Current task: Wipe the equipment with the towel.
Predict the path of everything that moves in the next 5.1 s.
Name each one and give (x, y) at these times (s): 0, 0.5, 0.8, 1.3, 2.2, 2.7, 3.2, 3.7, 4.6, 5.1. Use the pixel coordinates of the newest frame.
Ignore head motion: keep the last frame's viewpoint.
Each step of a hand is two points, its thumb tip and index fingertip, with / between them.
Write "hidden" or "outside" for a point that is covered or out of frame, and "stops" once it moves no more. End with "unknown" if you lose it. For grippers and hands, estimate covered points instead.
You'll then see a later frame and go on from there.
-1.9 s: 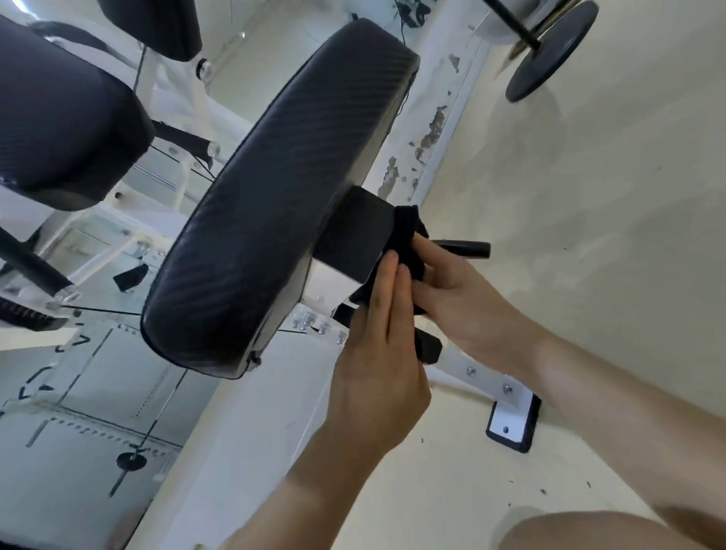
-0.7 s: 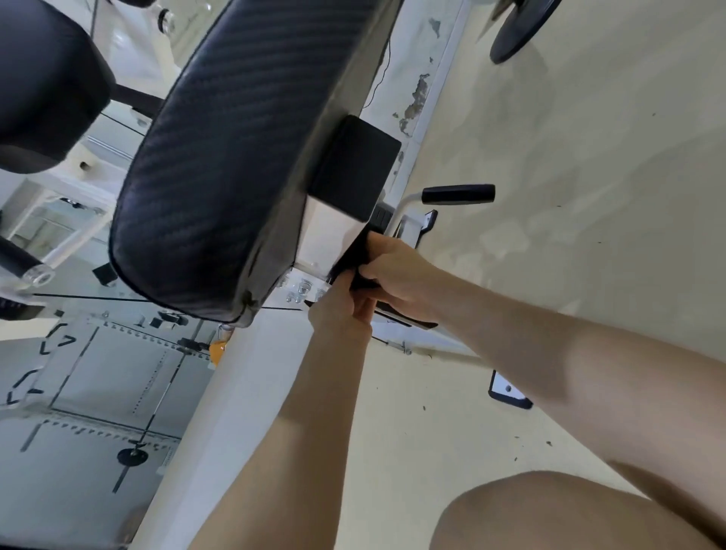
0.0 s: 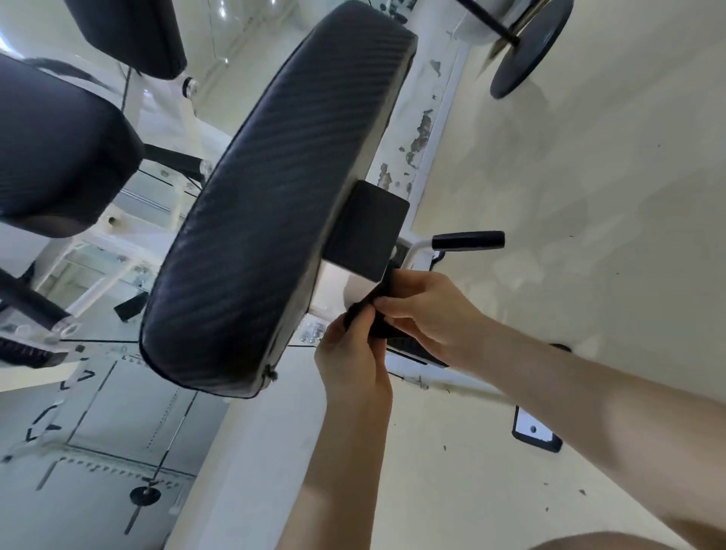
black towel: (377, 308) (396, 280) (401, 285) (353, 332) (401, 302) (450, 271) (500, 240) (529, 247) (513, 180) (488, 136)
left hand: (372, 308)/(375, 298) (388, 289)/(386, 281) (389, 293)/(391, 278) (338, 323)/(325, 310) (407, 323)/(412, 328) unknown
right hand: (382, 314)/(368, 294) (394, 290)/(392, 254) (397, 278)/(405, 249) (352, 313)/(356, 315) (419, 311)/(398, 312) unknown

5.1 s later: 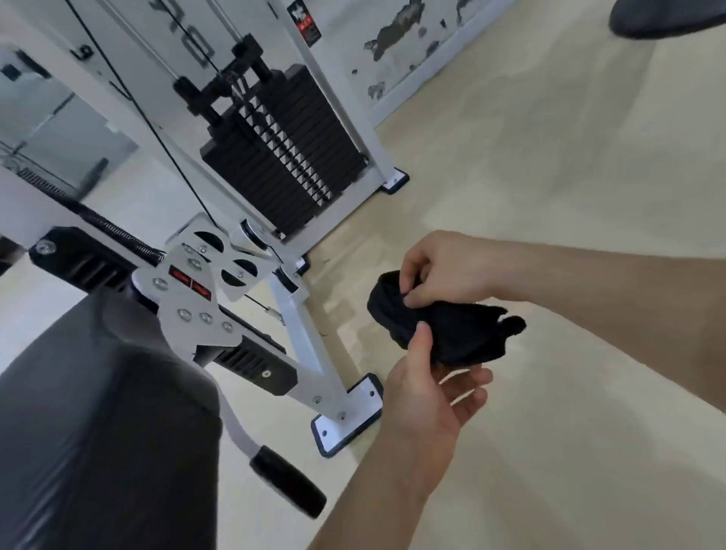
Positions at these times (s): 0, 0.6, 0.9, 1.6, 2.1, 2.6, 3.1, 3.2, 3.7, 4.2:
black towel: (440, 321) (304, 342) (283, 272) (179, 300) (191, 325) (181, 253) (173, 259) (178, 257) (202, 291) (205, 265)
left hand: (430, 319)/(475, 335) (310, 376)/(301, 380) (304, 327)/(284, 314) (158, 275)/(165, 264) (176, 282)/(188, 291) (189, 287)/(194, 275) (194, 282)/(184, 273) (190, 278)/(180, 271) (188, 281)/(189, 273) (186, 283)/(183, 273)
right hand: (400, 302)/(400, 299) (294, 319)/(289, 308) (293, 298)/(282, 290) (173, 315)/(167, 277) (183, 323)/(163, 296) (187, 279)/(169, 258) (178, 271)/(171, 240) (178, 265)/(169, 241) (198, 288)/(181, 276) (198, 270)/(188, 265)

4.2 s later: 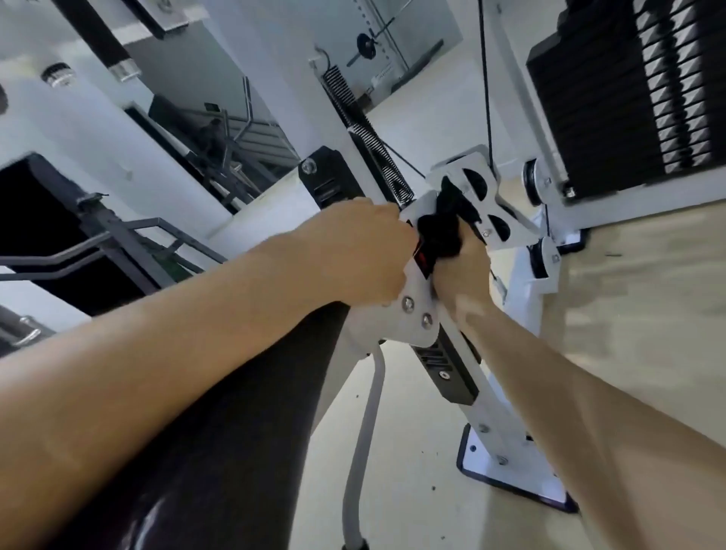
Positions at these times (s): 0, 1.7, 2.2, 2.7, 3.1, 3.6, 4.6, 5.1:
black towel: (442, 229) (362, 420) (323, 388) (258, 545) outside (329, 533) outside outside
left hand: (402, 261)/(409, 240) (325, 452)/(311, 436) unknown
right hand: (432, 232)/(426, 221) (335, 409)/(325, 406) (360, 393)/(348, 356) (309, 525)/(256, 476) outside/(232, 540) (348, 521)/(311, 485) (567, 485)/(572, 458) (709, 521)/(676, 511)

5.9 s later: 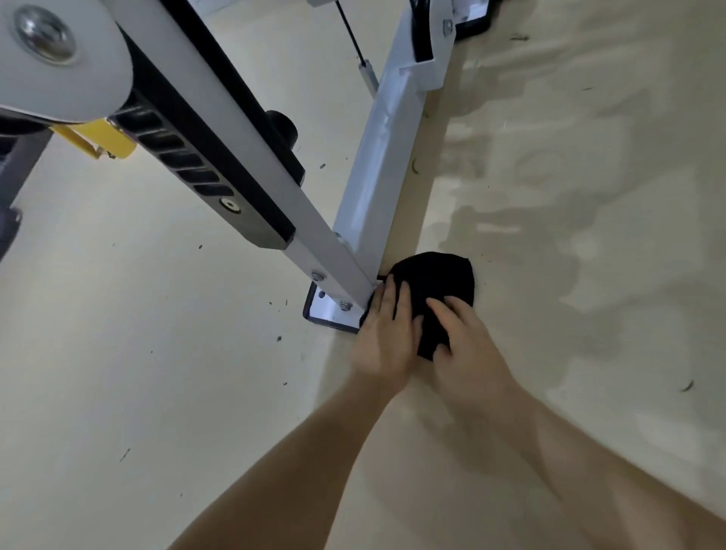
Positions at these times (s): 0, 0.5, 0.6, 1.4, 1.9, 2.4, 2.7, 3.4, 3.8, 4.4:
black towel: (428, 293) (295, 303) (323, 302) (414, 290) (329, 294) (311, 255) (337, 291) (379, 281) (325, 258) (302, 223)
left hand: (417, 310)/(401, 276) (281, 316)/(290, 309) (320, 308)/(334, 291) (411, 332)/(419, 291) (345, 303)/(310, 280) (303, 276)/(292, 258) (323, 311)/(325, 304) (363, 314)/(373, 309) (298, 270)/(293, 269) (273, 258)/(267, 259)
right hand: (443, 341)/(431, 294) (404, 374)/(386, 320) (403, 372)/(387, 317) (458, 324)/(442, 272) (349, 291)/(345, 271) (331, 267)/(329, 217) (354, 300)/(348, 283) (367, 299)/(384, 254) (304, 272)/(334, 213) (303, 227)/(299, 173)

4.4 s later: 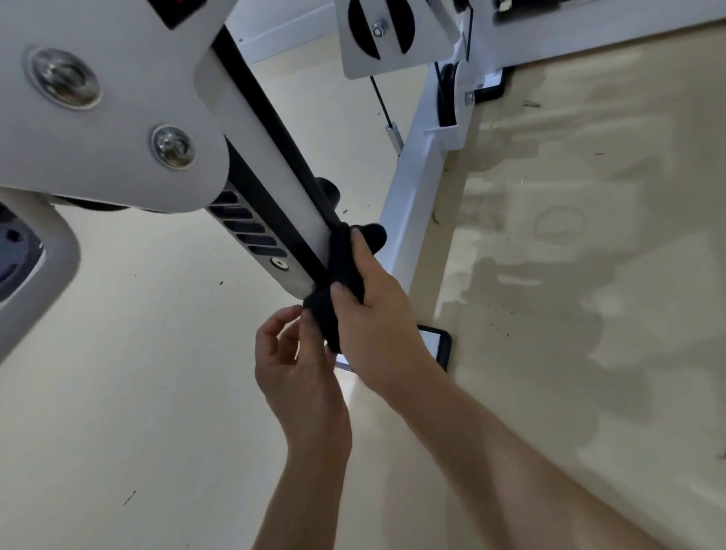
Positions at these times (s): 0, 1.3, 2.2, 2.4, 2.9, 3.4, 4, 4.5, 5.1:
black towel: (341, 278) (395, 285) (408, 281) (397, 271) (349, 228) (343, 247) outside hidden hidden
left hand: (312, 311)/(307, 312) (423, 356)/(416, 284) (418, 316)/(414, 280) unknown
right hand: (343, 283)/(340, 231) (411, 348)/(398, 324) (397, 333)/(387, 300) unknown

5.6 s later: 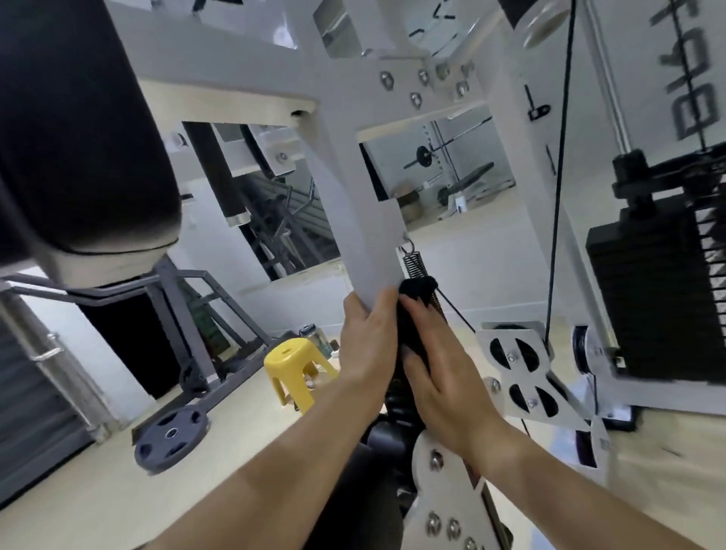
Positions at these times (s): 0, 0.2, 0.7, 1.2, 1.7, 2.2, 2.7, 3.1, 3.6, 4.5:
black towel: (413, 312) (384, 228) (367, 191) (345, 128) (309, 44) (362, 180) (384, 250) (392, 339) (429, 378) (490, 432)
left hand: (400, 285)/(389, 287) (371, 277)/(406, 291) (361, 227)/(372, 235) (265, 110)/(256, 70) (261, 90)/(257, 77) (301, 155)/(301, 92) (418, 377)/(395, 323) (419, 395)/(396, 338) (438, 414)/(399, 351) (464, 519)/(459, 482)
right hand: (407, 345)/(397, 288) (385, 278)/(366, 218) (366, 229)/(346, 173) (339, 152)/(324, 98) (288, 40)/outside (331, 202)/(310, 203) (366, 308)/(370, 301) (411, 364)/(387, 326) (441, 385)/(426, 359) (499, 449)/(483, 409)

